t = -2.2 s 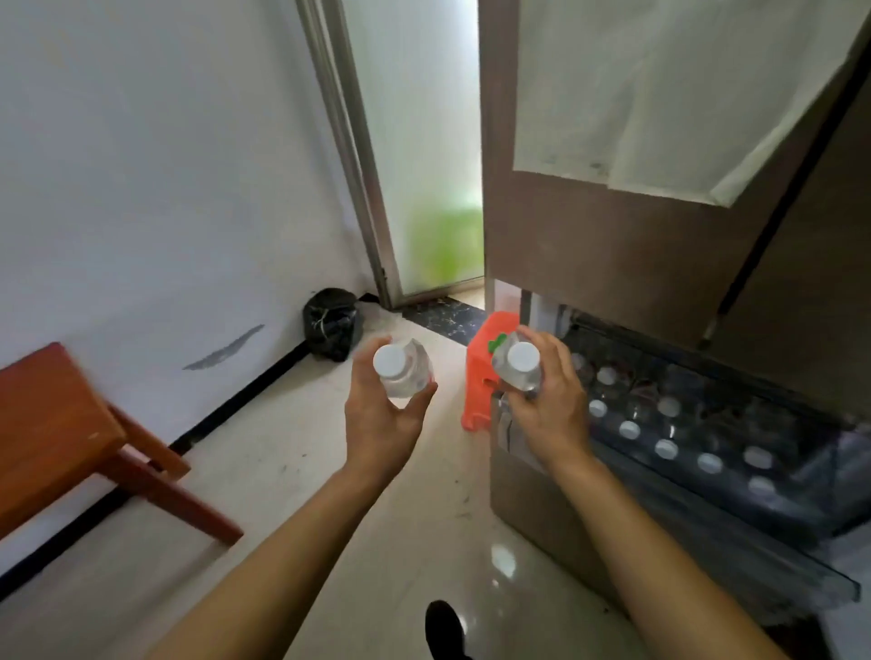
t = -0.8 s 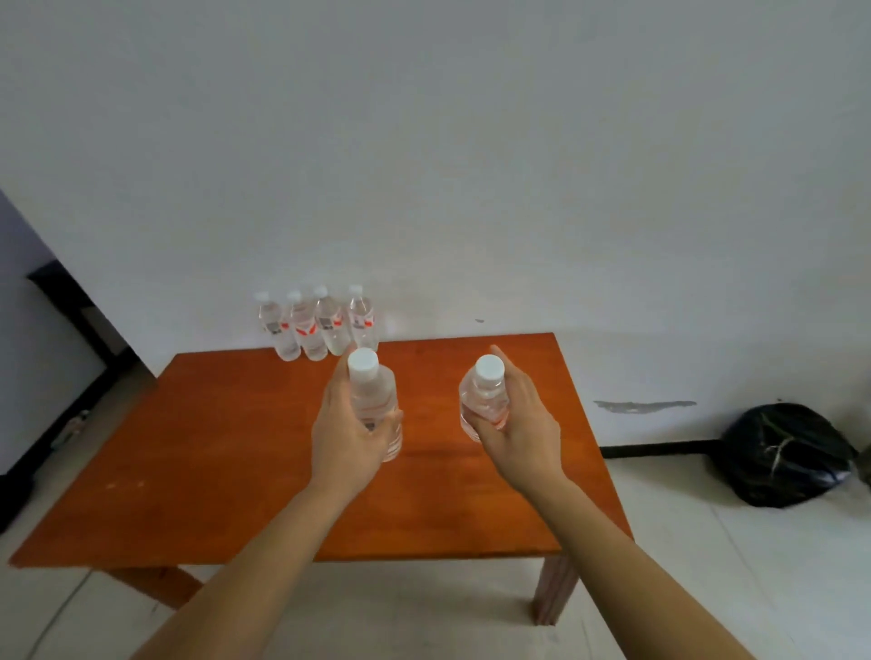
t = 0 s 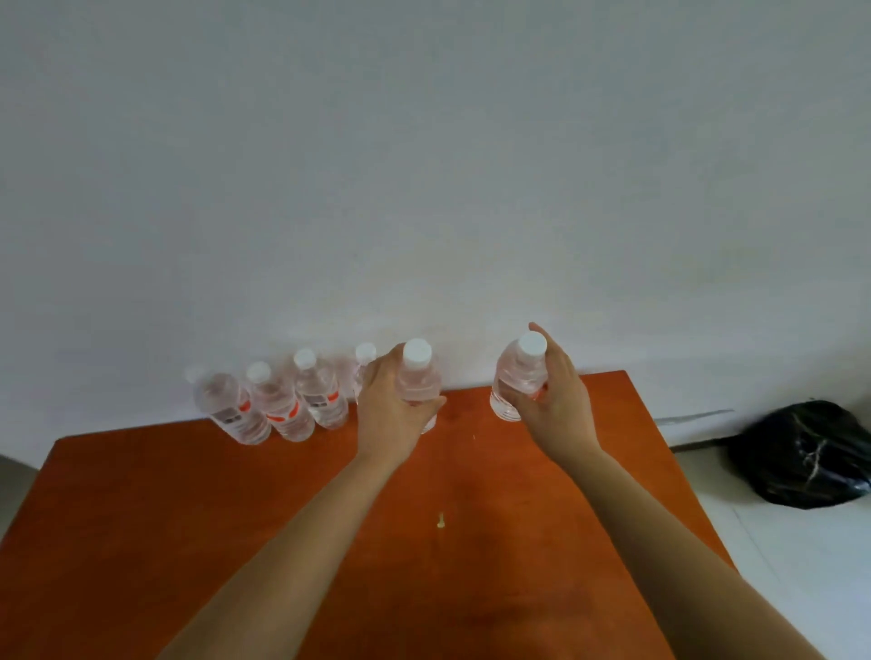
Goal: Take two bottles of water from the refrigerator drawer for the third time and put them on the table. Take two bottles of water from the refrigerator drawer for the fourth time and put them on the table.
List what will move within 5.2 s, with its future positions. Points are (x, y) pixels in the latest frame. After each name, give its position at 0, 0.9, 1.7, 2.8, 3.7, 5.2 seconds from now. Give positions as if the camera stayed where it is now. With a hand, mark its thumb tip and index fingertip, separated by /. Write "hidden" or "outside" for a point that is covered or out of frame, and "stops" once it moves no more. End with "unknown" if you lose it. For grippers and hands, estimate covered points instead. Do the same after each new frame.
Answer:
clear water bottle with white cap: (519, 377) (476, 364) hidden hidden hidden hidden
left hand: (447, 398)/(410, 347) (440, 376)/(410, 342) (608, 383)/(591, 313) unknown
right hand: (501, 384)/(534, 325) (471, 375)/(481, 334) (739, 424)/(810, 375) unknown

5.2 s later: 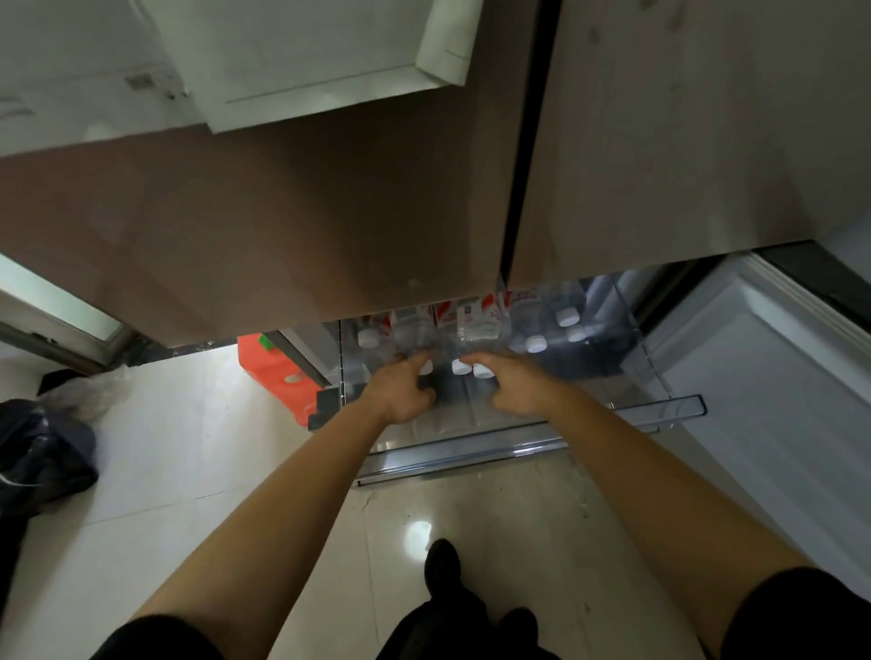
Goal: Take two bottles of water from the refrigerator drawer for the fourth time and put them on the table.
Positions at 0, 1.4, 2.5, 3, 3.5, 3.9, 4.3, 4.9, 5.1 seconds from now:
clear water bottle with white cap: (415, 340) (423, 380) (225, 479) hidden hidden hidden hidden hidden hidden
clear water bottle with white cap: (479, 331) (540, 376) (378, 392) outside hidden hidden hidden hidden hidden
left hand: (430, 388)/(435, 346) (438, 375)/(399, 350) (281, 512)/(155, 475) unknown
right hand: (496, 397)/(463, 361) (519, 393)/(547, 347) (345, 448)/(363, 344) outside unknown

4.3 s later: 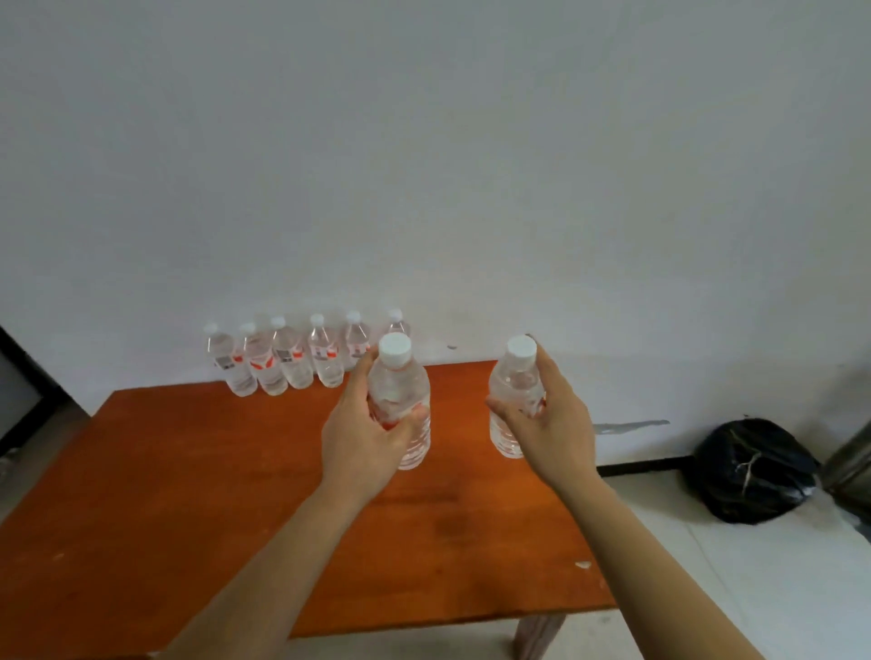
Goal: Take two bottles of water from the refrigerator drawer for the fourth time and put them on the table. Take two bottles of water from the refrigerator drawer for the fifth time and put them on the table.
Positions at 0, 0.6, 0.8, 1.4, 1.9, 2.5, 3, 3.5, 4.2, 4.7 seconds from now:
clear water bottle with white cap: (400, 401) (398, 316) (419, 323) (438, 341) (434, 329) (427, 342) (427, 342) hidden hidden hidden
clear water bottle with white cap: (516, 395) (466, 318) (474, 322) (467, 331) (465, 322) (459, 338) (459, 338) hidden hidden hidden
left hand: (428, 406)/(380, 346) (412, 323)/(391, 284) (429, 327)/(415, 294) (443, 342)/(434, 317) (436, 314)/(424, 292) (348, 278)/(339, 246) (518, 341)/(526, 289) unknown
right hand: (489, 397)/(530, 339) (454, 320)/(480, 290) (462, 326)/(485, 301) (460, 332)/(471, 313) (472, 317)/(481, 288) (424, 277)/(445, 242) (621, 396)/(696, 354) unknown

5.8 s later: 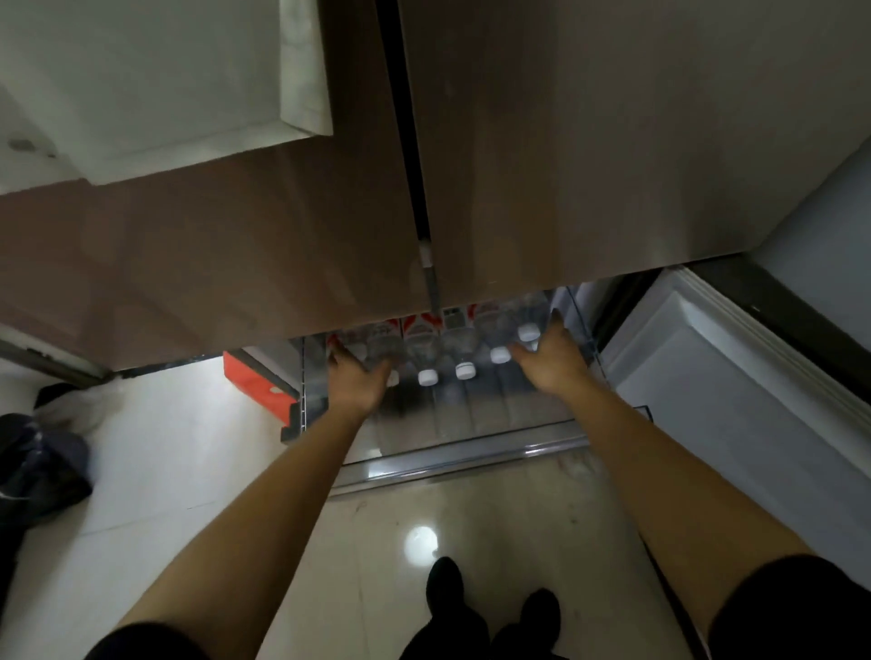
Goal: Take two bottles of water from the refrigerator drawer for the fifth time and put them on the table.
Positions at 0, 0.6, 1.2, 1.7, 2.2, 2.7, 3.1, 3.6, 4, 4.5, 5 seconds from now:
clear water bottle with white cap: (351, 346) (354, 349) (375, 396) (391, 414) (391, 408) (295, 447) outside hidden hidden hidden hidden
clear water bottle with white cap: (525, 320) (521, 330) (547, 377) (521, 398) (517, 387) (458, 390) (222, 588) outside hidden hidden hidden
left hand: (400, 347)/(341, 339) (376, 365)/(365, 367) (353, 350)/(325, 358) (410, 394)/(381, 393) (420, 427)/(384, 390) (358, 451)/(287, 423) outside unknown
right hand: (506, 343)/(550, 311) (500, 368)/(553, 325) (546, 340)/(566, 343) (495, 417)/(524, 373) (492, 415)/(527, 364) (426, 442)/(463, 358) outside/(160, 551) unknown

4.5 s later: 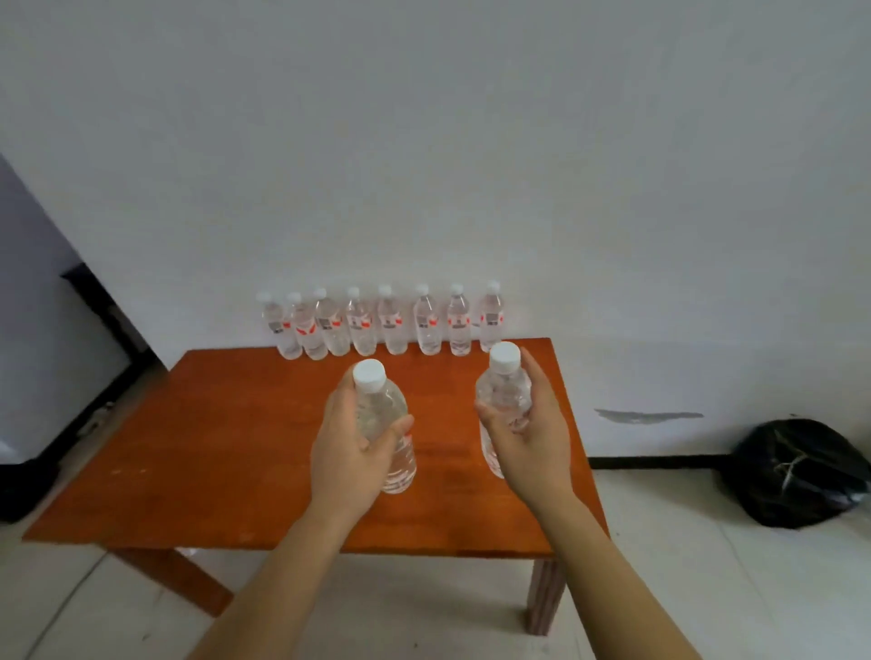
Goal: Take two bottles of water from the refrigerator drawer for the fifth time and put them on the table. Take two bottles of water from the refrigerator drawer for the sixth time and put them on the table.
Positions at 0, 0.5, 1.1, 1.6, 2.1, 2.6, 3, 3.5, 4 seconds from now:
clear water bottle with white cap: (384, 425) (300, 351) (262, 318) (269, 325) (269, 334) (271, 343) (271, 343) hidden hidden
clear water bottle with white cap: (505, 407) (386, 338) (322, 322) (304, 338) (310, 342) (309, 346) (309, 346) hidden hidden
left hand: (411, 416)/(368, 368) (320, 347)/(286, 320) (279, 318)/(268, 304) (281, 323)/(278, 314) (276, 341)/(274, 323) (262, 296)/(258, 285) (370, 282)/(378, 251) outside unknown
right hand: (477, 399)/(522, 349) (367, 336)/(384, 297) (301, 322)/(320, 295) (290, 337)/(305, 314) (297, 344)/(308, 319) (318, 312)/(331, 283) (428, 332)/(469, 305) unknown

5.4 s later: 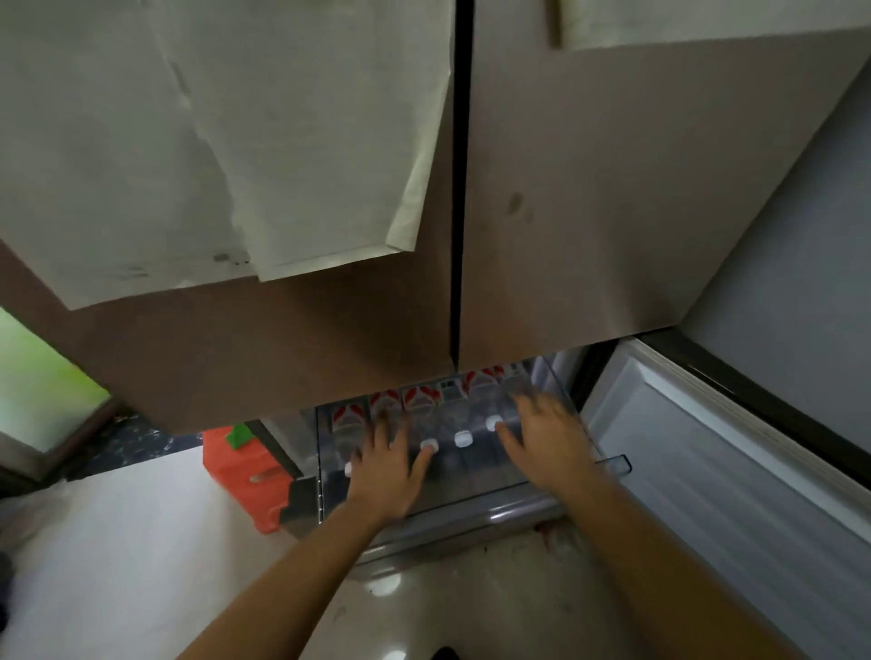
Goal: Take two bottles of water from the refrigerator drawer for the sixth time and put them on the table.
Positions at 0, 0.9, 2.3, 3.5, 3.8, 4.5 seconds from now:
clear water bottle with white cap: (386, 412) (391, 428) (399, 472) hidden hidden hidden
clear water bottle with white cap: (456, 410) (458, 414) (504, 450) hidden hidden hidden
left hand: (428, 445)/(404, 410) (416, 464)/(407, 449) (428, 492)/(390, 466) unknown
right hand: (501, 424)/(514, 396) (461, 462)/(449, 450) (489, 475)/(508, 423) unknown

